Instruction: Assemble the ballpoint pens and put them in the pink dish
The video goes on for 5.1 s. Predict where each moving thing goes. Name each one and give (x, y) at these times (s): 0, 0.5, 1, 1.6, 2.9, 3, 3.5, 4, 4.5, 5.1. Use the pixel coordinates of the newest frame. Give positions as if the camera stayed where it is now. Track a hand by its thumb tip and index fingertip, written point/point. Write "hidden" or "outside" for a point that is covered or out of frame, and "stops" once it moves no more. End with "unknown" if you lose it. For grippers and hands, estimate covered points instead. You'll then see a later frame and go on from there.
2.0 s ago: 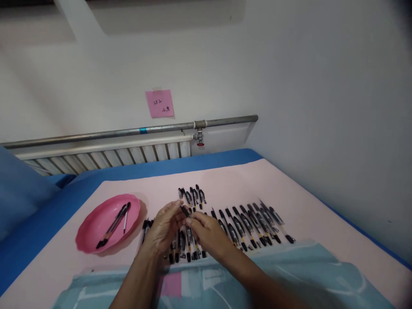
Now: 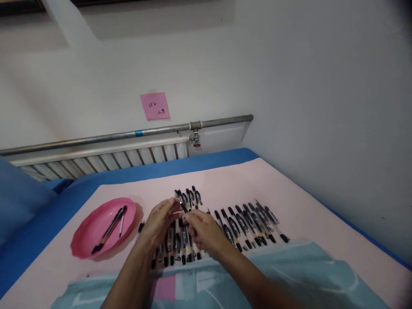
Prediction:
clear pen with black grip: (185, 212) (205, 199) (185, 215) (186, 213) (106, 211) (107, 213) (115, 226) stops
black and clear pen cap: (176, 194) (176, 192) (168, 195) (176, 202) (109, 203) (110, 204) (117, 210) stops
clear pen barrel with black grip: (181, 197) (181, 197) (181, 197) (181, 197) (181, 197) (181, 197) (183, 201) (177, 197) (220, 197) (217, 197)
left hand: (176, 201)/(179, 203) (177, 196)/(174, 194) (168, 197)/(168, 196) (179, 203)/(176, 205) (108, 209)/(109, 207) unknown
right hand: (186, 215)/(186, 223) (205, 197)/(204, 203) (186, 218)/(190, 229) (186, 218)/(187, 223) (187, 215)/(187, 219) (192, 210)/(191, 213) (208, 199)/(205, 202) (208, 201)/(204, 202) (214, 192)/(210, 200) (211, 193)/(211, 203)

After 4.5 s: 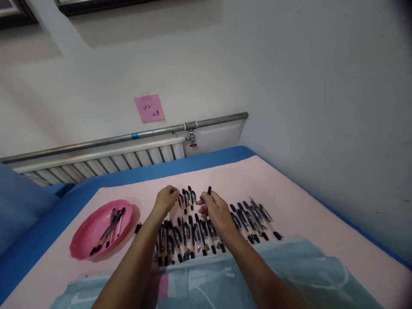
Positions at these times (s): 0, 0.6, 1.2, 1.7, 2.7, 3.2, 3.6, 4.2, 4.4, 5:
clear pen barrel with black grip: (209, 197) (206, 198) (183, 213) (182, 216) (203, 201) (204, 201) (203, 201) (187, 213) (183, 215) (183, 217)
black ink refill: (176, 199) (174, 198) (160, 196) (161, 197) (199, 192) (199, 192) (198, 192) (182, 209) (177, 213) (176, 214)
left hand: (179, 192)/(181, 194) (175, 199)/(174, 197) (159, 194)/(157, 195) (160, 194)/(158, 196) (180, 197)/(179, 197) (183, 205)/(179, 205) (184, 207)/(181, 206) (169, 206)/(167, 203) (166, 208)/(164, 207) (167, 210)/(167, 209)
right hand: (204, 193)/(201, 200) (200, 194)/(200, 204) (180, 215)/(177, 220) (179, 216)/(174, 214) (197, 197)/(197, 205) (197, 198)/(197, 206) (197, 199)/(196, 206) (185, 212)/(185, 220) (180, 216)/(182, 223) (180, 218)/(184, 225)

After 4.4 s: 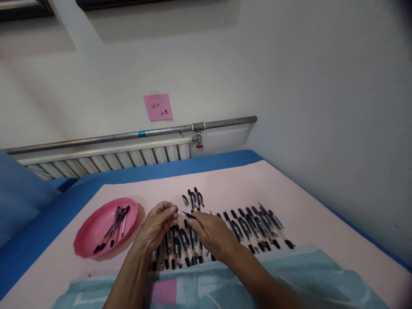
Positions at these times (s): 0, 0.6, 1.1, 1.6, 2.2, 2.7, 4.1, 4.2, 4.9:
clear pen barrel with black grip: (193, 218) (193, 220) (190, 223) (187, 226) (189, 219) (187, 218) (186, 220) (186, 220) (183, 221)
small silver pen tip: (177, 209) (179, 213) (181, 218) (181, 220) (183, 213) (184, 211) hidden hidden hidden
left hand: (176, 209)/(174, 208) (178, 212)/(177, 210) (182, 215)/(179, 214) (183, 217)/(179, 217) (183, 209)/(182, 212) (184, 211)/(186, 214) (184, 210)/(185, 214) (183, 211)/(183, 216) (176, 208)/(179, 209)
right hand: (191, 218)/(192, 226) (191, 221)/(193, 228) (190, 224)/(193, 230) (186, 226)/(184, 234) (188, 219)/(187, 231) (187, 218)/(187, 232) (184, 221)/(185, 234) (183, 220)/(183, 233) (183, 222)/(185, 229)

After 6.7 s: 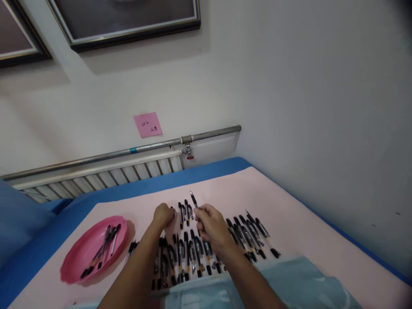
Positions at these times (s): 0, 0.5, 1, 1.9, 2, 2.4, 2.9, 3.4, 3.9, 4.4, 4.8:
clear pen barrel with black grip: (197, 208) (165, 234) (165, 235) (172, 235) (170, 236) (133, 227) (116, 234) (102, 239) hidden hidden hidden
small silver pen tip: (191, 193) (156, 226) (158, 229) hidden hidden hidden hidden hidden hidden hidden hidden
black and clear pen cap: (172, 209) (147, 217) (148, 221) (161, 227) (160, 227) (120, 218) (112, 226) (106, 232) hidden hidden hidden
clear pen barrel with black grip: (181, 215) (181, 215) (181, 215) (181, 215) (181, 215) (181, 215) (181, 215) (181, 215) (181, 215) (198, 217) (219, 219)
left hand: (175, 210)/(169, 209) (149, 217)/(150, 216) (151, 221)/(151, 221) (165, 229)/(164, 233) (165, 229)/(163, 233) (126, 221)/(131, 221) unknown
right hand: (194, 209)/(198, 214) (169, 237)/(166, 240) (167, 240)/(166, 242) (175, 239)/(173, 242) (175, 239)/(172, 242) (166, 240)/(166, 234) (167, 249)/(167, 253) (176, 244)/(174, 246) (215, 218)/(213, 219) (217, 220)/(213, 222) (214, 216)/(210, 223)

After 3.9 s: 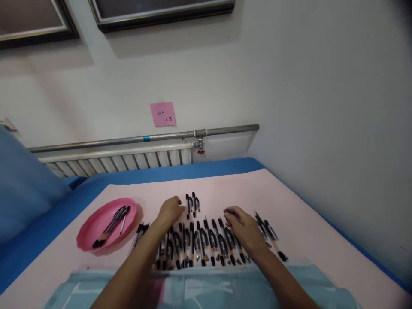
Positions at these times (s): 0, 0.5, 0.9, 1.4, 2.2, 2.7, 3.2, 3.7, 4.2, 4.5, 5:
clear pen barrel with black grip: (188, 206) (207, 210) (229, 215) (233, 211) (212, 224) (211, 225) (210, 227) (210, 226) (210, 228) (221, 223) (221, 224)
black ink refill: hidden (197, 207) (197, 207) (186, 206) (195, 203) (193, 202) (191, 205) (190, 205) (202, 209) (224, 214) (226, 215)
right hand: (226, 213)/(223, 214) (229, 215)/(224, 217) (226, 211)/(221, 218) (229, 208)/(227, 218) (213, 225)/(206, 229) (211, 226)/(207, 232) (211, 228)/(208, 233) (210, 228)/(211, 240) (210, 228)/(206, 234) (218, 221)/(214, 229) (218, 221)/(219, 233)

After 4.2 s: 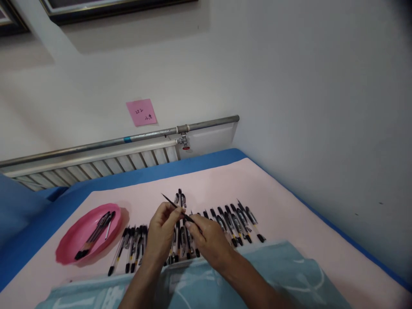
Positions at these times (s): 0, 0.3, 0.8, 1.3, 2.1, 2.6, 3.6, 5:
clear pen barrel with black grip: (192, 221) (201, 216) (201, 216) (201, 218) (194, 222) (196, 217) (186, 219) (186, 221)
black ink refill: (174, 206) (195, 208) (196, 208) (195, 209) (186, 214) (186, 208) hidden hidden
small silver pen tip: (174, 211) (174, 211) hidden hidden (177, 207) (183, 220) (179, 212) (181, 215)
left hand: (181, 209)/(180, 213) (165, 198)/(167, 199) (166, 212)/(170, 211) (163, 210)/(166, 208) (180, 209)/(179, 211) (184, 220)/(185, 220) (176, 210)/(176, 208) (183, 212)/(184, 214)
right hand: (190, 222)/(186, 228) (195, 215)/(193, 223) (196, 214)/(197, 226) (196, 214)/(197, 226) (189, 221)/(188, 228) (187, 218)/(190, 225) (187, 218)/(187, 231) (185, 222)/(185, 233)

